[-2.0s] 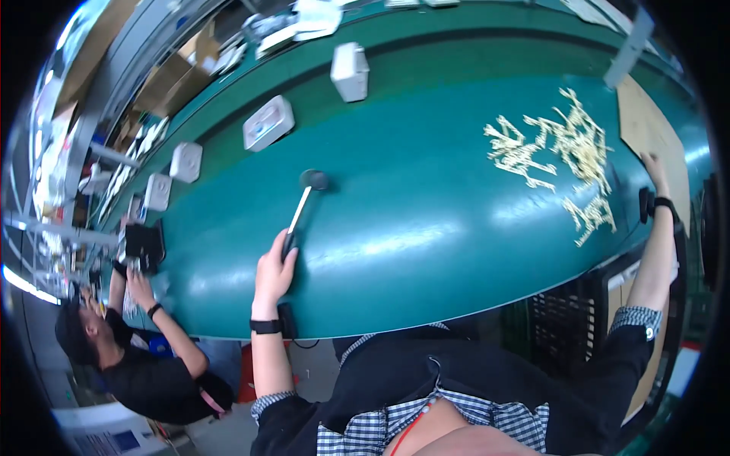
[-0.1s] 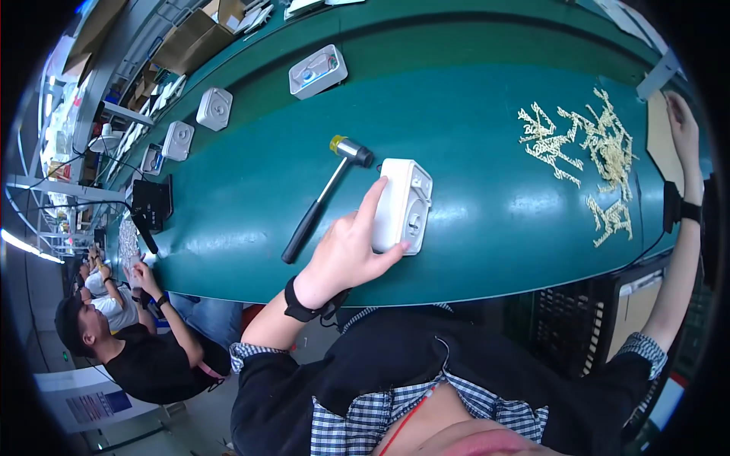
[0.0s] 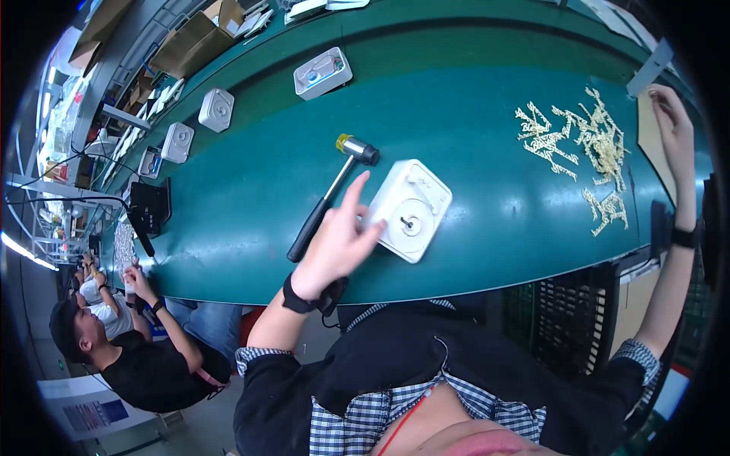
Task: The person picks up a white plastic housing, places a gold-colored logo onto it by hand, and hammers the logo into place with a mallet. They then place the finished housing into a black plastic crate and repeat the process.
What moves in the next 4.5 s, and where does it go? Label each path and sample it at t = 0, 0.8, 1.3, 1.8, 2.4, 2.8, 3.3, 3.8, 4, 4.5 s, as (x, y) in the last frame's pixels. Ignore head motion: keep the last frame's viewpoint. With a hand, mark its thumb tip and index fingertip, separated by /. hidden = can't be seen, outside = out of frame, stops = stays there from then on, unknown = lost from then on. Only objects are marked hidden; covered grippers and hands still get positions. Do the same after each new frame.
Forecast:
mallet with black and yellow head: (334, 188) (334, 188) (334, 188) (334, 188) (334, 188) (334, 188) (335, 171) (338, 178) (332, 172) (357, 193)
white plastic housing: (408, 210) (376, 239) (365, 207) (389, 205) (395, 203) (383, 204) (413, 171) (411, 172) (408, 170) (410, 175)
gold script logo: hidden (434, 208) (405, 210) (393, 201) (399, 198) (385, 200) (416, 162) (412, 163) (410, 163) (417, 171)
left hand: (377, 224)/(375, 187) (371, 257)/(374, 220) (369, 204)/(360, 174) (375, 203)/(384, 193) (378, 211)/(389, 201) (343, 224)/(343, 191) (311, 218)/(321, 225) (304, 217)/(312, 241) (305, 214)/(314, 238) (328, 234)/(330, 259)
right hand: (652, 101)/(648, 86) (435, 220)/(432, 203) (414, 216)/(408, 196) (425, 211)/(425, 191) (427, 214)/(419, 195) (427, 216)/(408, 197) (440, 197)/(450, 161) (438, 201)/(446, 164) stops

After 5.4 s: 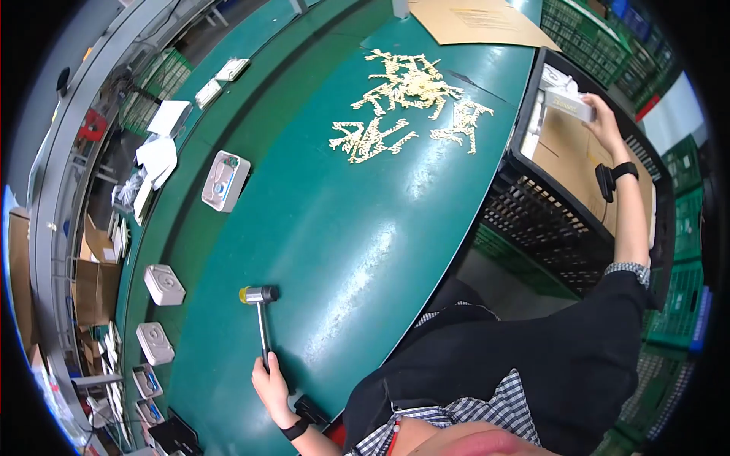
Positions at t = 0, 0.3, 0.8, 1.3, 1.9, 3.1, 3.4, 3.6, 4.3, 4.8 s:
white plastic housing: (568, 106) (549, 91) (552, 100) stops
white plastic housing: (226, 181) (226, 181) (226, 181) (237, 162) (331, 300) (308, 318) (327, 308) (330, 305) (317, 318) (270, 331)
gold script logo: hidden hidden hidden hidden hidden (329, 326) (330, 310) (330, 306) hidden hidden
left hand: (269, 353)/(271, 369) (271, 353)/(273, 366) (276, 348)/(277, 363) (278, 352)/(274, 361) (305, 327)/(298, 305) (323, 340)/(312, 329) (319, 322)/(316, 314) (317, 319)/(316, 309) (336, 334)/(314, 313) (324, 327)/(265, 311)
right hand: (585, 121)/(582, 98) (565, 115)/(560, 97) (307, 92)/(294, 77) (262, 150)/(256, 141) (364, 219)/(345, 199) (341, 330)/(315, 309) (363, 305)/(337, 278) (362, 305)/(337, 277) (368, 295)/(343, 289) (322, 284)/(296, 284)

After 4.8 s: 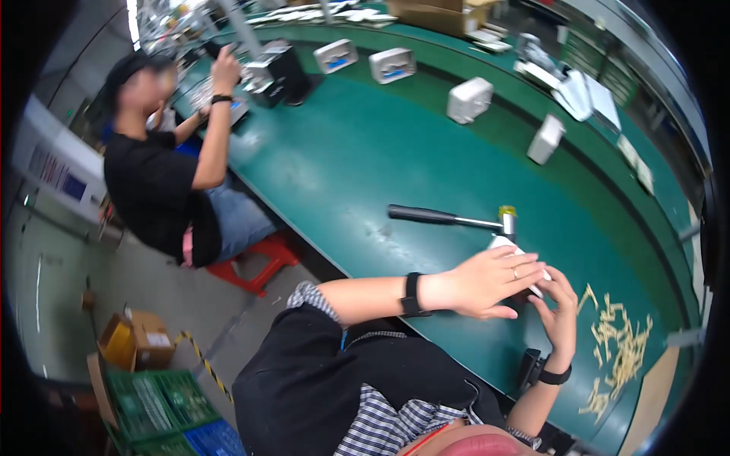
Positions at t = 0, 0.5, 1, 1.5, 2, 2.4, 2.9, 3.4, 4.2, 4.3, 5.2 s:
mallet with black and yellow head: (459, 220) (454, 224) (485, 192) (470, 184) (497, 231) (496, 239) (487, 224) (493, 227) (440, 208) (445, 211) (454, 226)
white plastic housing: (519, 262) (521, 261) (547, 251) (548, 252) (546, 252) (544, 255) (545, 255) (546, 259) outside outside hidden
gold script logo: hidden (520, 253) (540, 245) (539, 247) (537, 248) (537, 248) (536, 249) (537, 254) outside outside hidden
left hand: (514, 312)/(546, 266) (423, 244)/(425, 218) (449, 235)/(446, 245) (446, 252)/(439, 264) (458, 266)/(448, 271) (453, 260)/(439, 270) (447, 271)/(437, 285) (452, 271)/(440, 282) (403, 231)/(400, 218) (408, 231)/(402, 221) (417, 240)/(419, 211)
right hand: (530, 300)/(536, 278) (527, 291)/(540, 272) (529, 281)/(560, 261) (526, 281)/(566, 260) (527, 282)/(566, 260) (525, 281)/(566, 259) (525, 280)/(568, 258) (525, 283)/(566, 260) outside outside (649, 319)/(659, 306)

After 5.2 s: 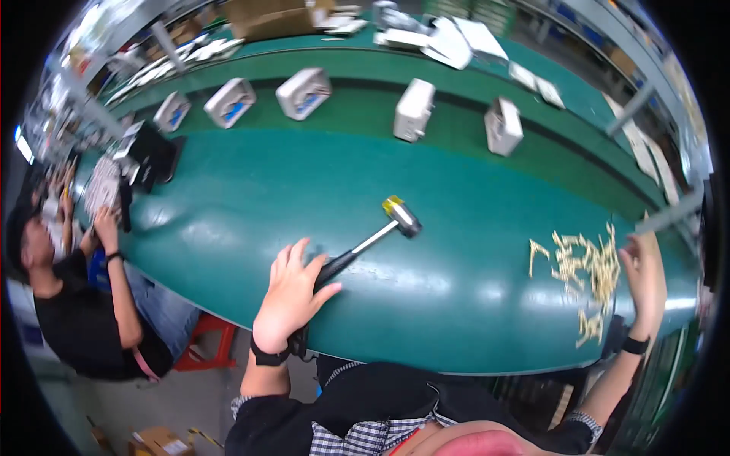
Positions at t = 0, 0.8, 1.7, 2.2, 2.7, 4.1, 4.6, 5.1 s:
white plastic housing: (503, 127) (549, 141) (466, 305) stops
white plastic housing: (414, 109) (414, 109) (414, 109) (469, 121) (485, 209) (494, 279) stops
gold script logo: hidden hidden hidden hidden hidden (506, 271) (499, 280) (479, 270)
gold script logo: hidden hidden hidden hidden hidden (517, 278) (537, 271) (557, 263)
left hand: (338, 274)/(330, 243) (240, 194)/(277, 213) (357, 192)/(346, 214) (347, 204)/(338, 224) (346, 201)/(335, 220) (487, 270)/(501, 253) (479, 265)/(488, 264) (484, 271)/(485, 269)
right hand: (624, 256)/(631, 238) (566, 136)/(577, 134) (484, 170)/(499, 127) (456, 111)/(482, 111) (511, 222)/(494, 189) (519, 284)/(514, 282) (517, 293)/(505, 300) (533, 269)/(536, 273)

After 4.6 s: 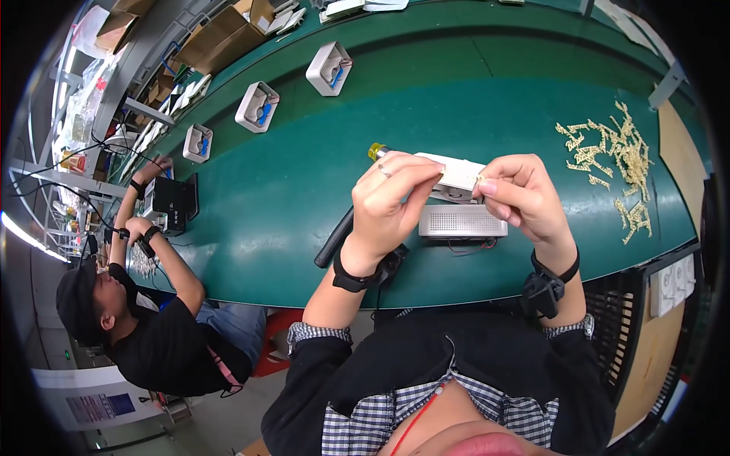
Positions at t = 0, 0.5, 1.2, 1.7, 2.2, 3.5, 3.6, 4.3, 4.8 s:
mallet with black and yellow head: (344, 226) (344, 226) (344, 226) (344, 226) (344, 226) (360, 195) (363, 192) (370, 160) (418, 183)
white plastic housing: (449, 178) (449, 178) (449, 178) (462, 179) (459, 179) (445, 176) (449, 158) (451, 157) (453, 153)
gold script logo: (459, 178) (425, 175) (463, 176) (469, 176) (462, 172) (443, 170) (448, 149) (453, 153) (456, 147)
gold script logo: (501, 153) (517, 136) (535, 144) (517, 151) (498, 146) (503, 147) (508, 136) (518, 139) (521, 129)
left hand: (435, 174)/(439, 167) (431, 175)/(427, 172) (437, 175)/(441, 165) (443, 181)/(454, 173) (433, 178)/(450, 170) (351, 233)/(338, 219) (348, 231)/(338, 223) (367, 228)/(370, 232) (405, 235)/(395, 246)
right hand: (482, 183)/(475, 195) (491, 153)/(502, 156) (485, 169)/(516, 167) (490, 172)/(515, 168) (471, 171)/(499, 165) (477, 179)/(496, 165) (478, 165)/(498, 153) (490, 169)/(483, 142) (496, 164)/(489, 137)

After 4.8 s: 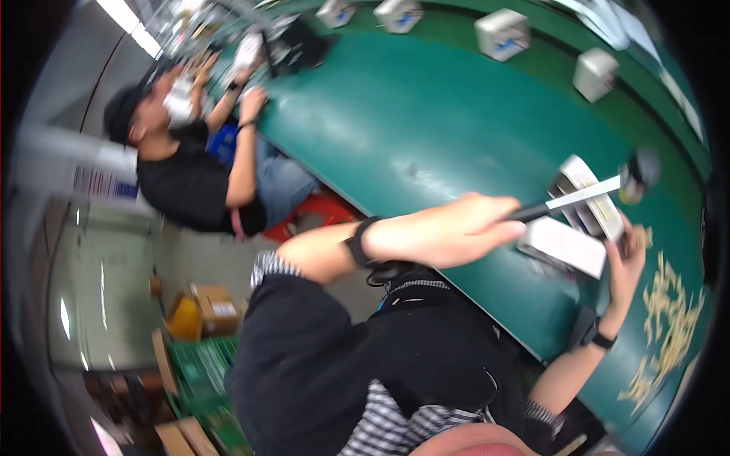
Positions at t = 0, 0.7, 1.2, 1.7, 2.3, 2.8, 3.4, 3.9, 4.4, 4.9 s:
mallet with black and yellow head: (570, 199) (561, 189) (540, 186) (465, 149) (460, 156) stops
white plastic housing: (562, 247) (562, 247) (562, 247) (562, 247) (562, 247) (571, 258) (569, 260) (568, 264) (570, 265) (564, 262)
gold script logo: (595, 197) (599, 208) stops
gold script logo: (644, 236) (635, 235) (641, 243) (603, 283) (563, 261) (569, 255) (565, 256) stops
left hand: (520, 230)/(500, 232) (517, 241)/(499, 263) (491, 230)/(476, 246) (437, 184)/(430, 179) (548, 259)/(573, 260) (554, 253)/(575, 259) (551, 254)/(572, 260) (550, 257)/(570, 261) (545, 257)/(570, 263) (524, 272)/(563, 263)
right hand: (607, 241)/(619, 216) (597, 244)/(623, 247) (603, 247)/(626, 249) (597, 291)/(607, 285) (584, 293)/(603, 275) (584, 285)/(601, 266) (580, 289)/(599, 271) (579, 292)/(598, 274) (579, 292)/(598, 269) (582, 295)/(586, 272)

